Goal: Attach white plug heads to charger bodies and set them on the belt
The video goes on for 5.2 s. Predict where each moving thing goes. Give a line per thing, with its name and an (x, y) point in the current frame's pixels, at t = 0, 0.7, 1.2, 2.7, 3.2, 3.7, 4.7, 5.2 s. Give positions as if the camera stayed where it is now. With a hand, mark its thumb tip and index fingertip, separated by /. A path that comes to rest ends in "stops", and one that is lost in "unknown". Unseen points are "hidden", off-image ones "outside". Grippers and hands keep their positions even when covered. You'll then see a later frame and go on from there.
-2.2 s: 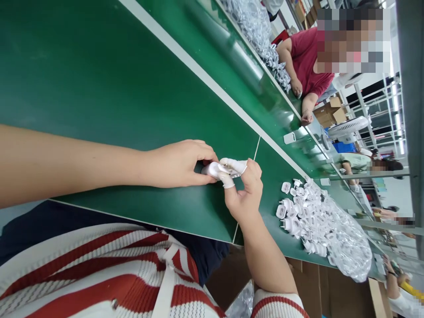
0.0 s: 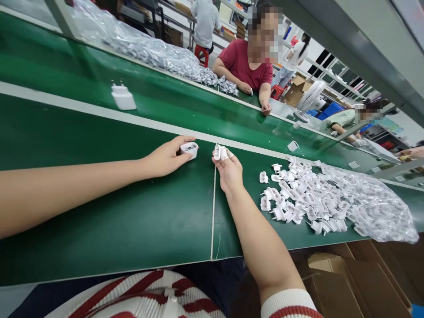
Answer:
white charger body: (189, 150) (166, 178) (161, 178) (139, 165) (134, 165) (127, 165) (97, 154) (119, 148)
white two-pin plug head: (219, 153) (167, 162) (137, 170) (141, 152) (139, 153) (135, 153) (112, 141) (120, 135)
left hand: (194, 156)/(195, 140) (182, 190)/(189, 181) (183, 187)/(186, 182) (179, 173)/(187, 168) (179, 173)/(188, 169) (173, 161)/(180, 174) (161, 147)/(174, 160) (155, 141)/(173, 146)
right hand: (219, 150)/(221, 148) (182, 169)/(196, 155) (180, 176)/(174, 161) (176, 180)/(190, 149) (171, 183)/(184, 157) (171, 184)/(187, 157) (196, 164)/(182, 164) (197, 162)/(185, 157)

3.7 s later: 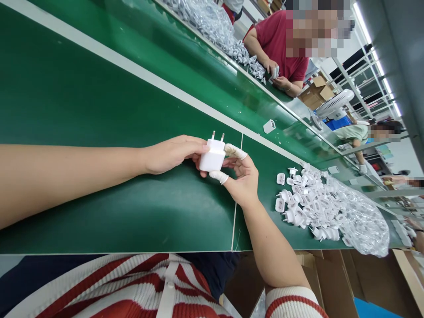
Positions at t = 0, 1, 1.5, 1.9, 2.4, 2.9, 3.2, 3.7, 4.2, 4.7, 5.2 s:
white charger body: (212, 159) (204, 147) (204, 136) (205, 136) (205, 122) (156, 43) (158, 30) (158, 30) (158, 30) (158, 30) hidden
white two-pin plug head: (216, 145) (211, 131) (206, 121) (206, 121) (208, 116) (156, 29) (156, 6) (156, 6) (156, 6) hidden hidden
white charger body: (269, 126) (269, 126) (269, 126) (269, 126) (269, 126) (269, 126) (269, 126) (225, 114) (212, 171) (208, 169) (205, 168)
white two-pin plug head: hidden hidden hidden hidden hidden hidden (277, 155) (286, 159) (255, 170) (229, 158) (214, 166)
left hand: (215, 150)/(214, 163) (206, 131)/(213, 147) (196, 122)/(212, 131) (198, 123)/(213, 132) (206, 128)/(202, 115) (184, 58)/(166, 51) (225, 93)/(211, 87) (222, 120)/(216, 111) (216, 181)/(215, 150) (212, 179)/(213, 169) (213, 178)/(212, 168)
right hand: (209, 173)/(225, 146) (235, 157)/(218, 153) (237, 156)/(224, 148) (236, 154)/(227, 148) (270, 152)/(289, 149) (271, 163)/(282, 153) (261, 150)/(262, 148) (275, 141)/(259, 147) (228, 173)/(239, 151) (225, 158)/(224, 153) (216, 168)/(219, 159)

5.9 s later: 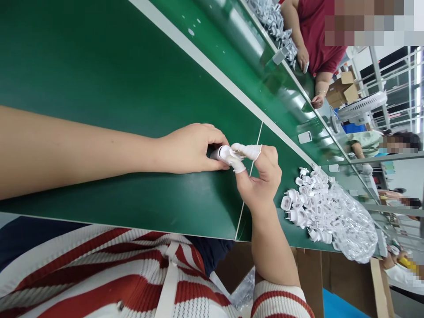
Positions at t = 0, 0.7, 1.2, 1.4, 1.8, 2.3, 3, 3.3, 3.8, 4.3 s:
white charger body: (218, 154) (215, 155) (214, 154) (217, 156) (244, 163) (247, 113) (252, 23) (252, 23) (252, 23) hidden
white two-pin plug head: (227, 154) (222, 154) (221, 153) (227, 157) (256, 155) (257, 99) outside outside outside hidden
white charger body: (305, 137) (305, 137) (305, 137) (305, 137) (305, 137) (305, 137) (295, 110) (289, 133) (237, 160) (224, 157)
white two-pin plug head: hidden hidden hidden hidden hidden hidden (286, 146) (289, 140) (256, 153) (234, 155)
left hand: (229, 166)/(226, 156) (228, 167)/(224, 156) (229, 167)/(224, 157) (230, 167)/(227, 155) (234, 168)/(232, 150) unknown
right hand: (233, 156)/(233, 147) (233, 154)/(231, 151) (233, 153)/(230, 149) (229, 155)/(235, 140) (290, 151)/(314, 156) (280, 169)/(285, 158) (292, 144)/(283, 138) (294, 141)/(297, 132) (256, 153)/(262, 137) (242, 156)/(237, 149)

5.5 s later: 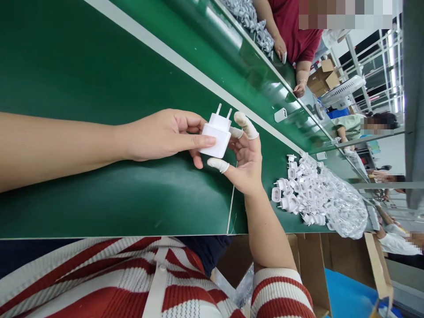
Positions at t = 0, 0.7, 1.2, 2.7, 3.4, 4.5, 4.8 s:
white charger body: (215, 140) (215, 145) (200, 146) (205, 145) (215, 147) outside outside
white two-pin plug head: (221, 122) (224, 124) (208, 127) (224, 155) (220, 155) outside outside
white charger body: (280, 115) (280, 115) (280, 115) (280, 115) (280, 115) (280, 115) (240, 39)
left hand: (222, 140)/(218, 143) (218, 120)/(228, 149) (205, 92)/(226, 148) (217, 168)/(219, 134) (214, 162)/(223, 139) (233, 66)/(210, 5) (228, 61)/(211, 38)
right hand: (202, 160)/(234, 112) (219, 158)/(231, 133) (207, 164)/(220, 135) (213, 155)/(218, 132) (216, 151)/(219, 142) (270, 157)/(280, 153) (269, 162)/(272, 154)

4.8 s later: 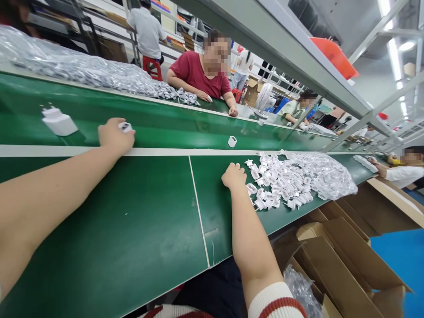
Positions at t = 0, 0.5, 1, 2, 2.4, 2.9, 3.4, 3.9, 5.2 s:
white charger body: (125, 128) (131, 198) (124, 214) (130, 212) (131, 211) (128, 212) (127, 212) (118, 216) (102, 205)
white two-pin plug head: hidden hidden (170, 181) (130, 194) (107, 203) (105, 204) (75, 212) (77, 221) (88, 199)
left hand: (151, 129)/(133, 121) (158, 195)/(154, 165) (150, 216)/(152, 186) (147, 216)/(153, 208) (146, 214)/(155, 209) (145, 214)/(155, 207) (145, 214)/(152, 206) (144, 214)/(146, 212) (143, 198)/(142, 192)
right hand: (230, 175)/(231, 167) (228, 170)/(228, 163) (188, 172)/(184, 173) (156, 187)/(167, 180) (148, 192)/(156, 181) (143, 197)/(152, 185) (122, 202)/(130, 188) (130, 206)/(116, 202) (166, 199)/(165, 163)

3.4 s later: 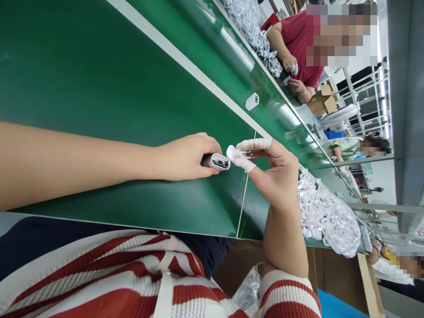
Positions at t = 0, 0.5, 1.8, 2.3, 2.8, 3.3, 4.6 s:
white charger body: (218, 162) (209, 160) (226, 152) (201, 78) outside outside hidden
white two-pin plug head: (235, 154) (216, 157) (235, 144) (205, 56) outside outside hidden
white charger body: (252, 102) (252, 102) (252, 102) (252, 102) (242, 49) (241, 171) (218, 163)
white two-pin plug head: hidden hidden hidden (278, 194) (280, 184) (257, 161) (226, 163)
left hand: (220, 170)/(220, 164) (219, 169)/(216, 166) (224, 154)/(218, 146) unknown
right hand: (234, 157)/(241, 147) (225, 160)/(219, 149) (251, 173)/(271, 142) (278, 204)/(276, 195) (276, 182)/(279, 178) (259, 160)/(252, 156) (232, 162)/(229, 157)

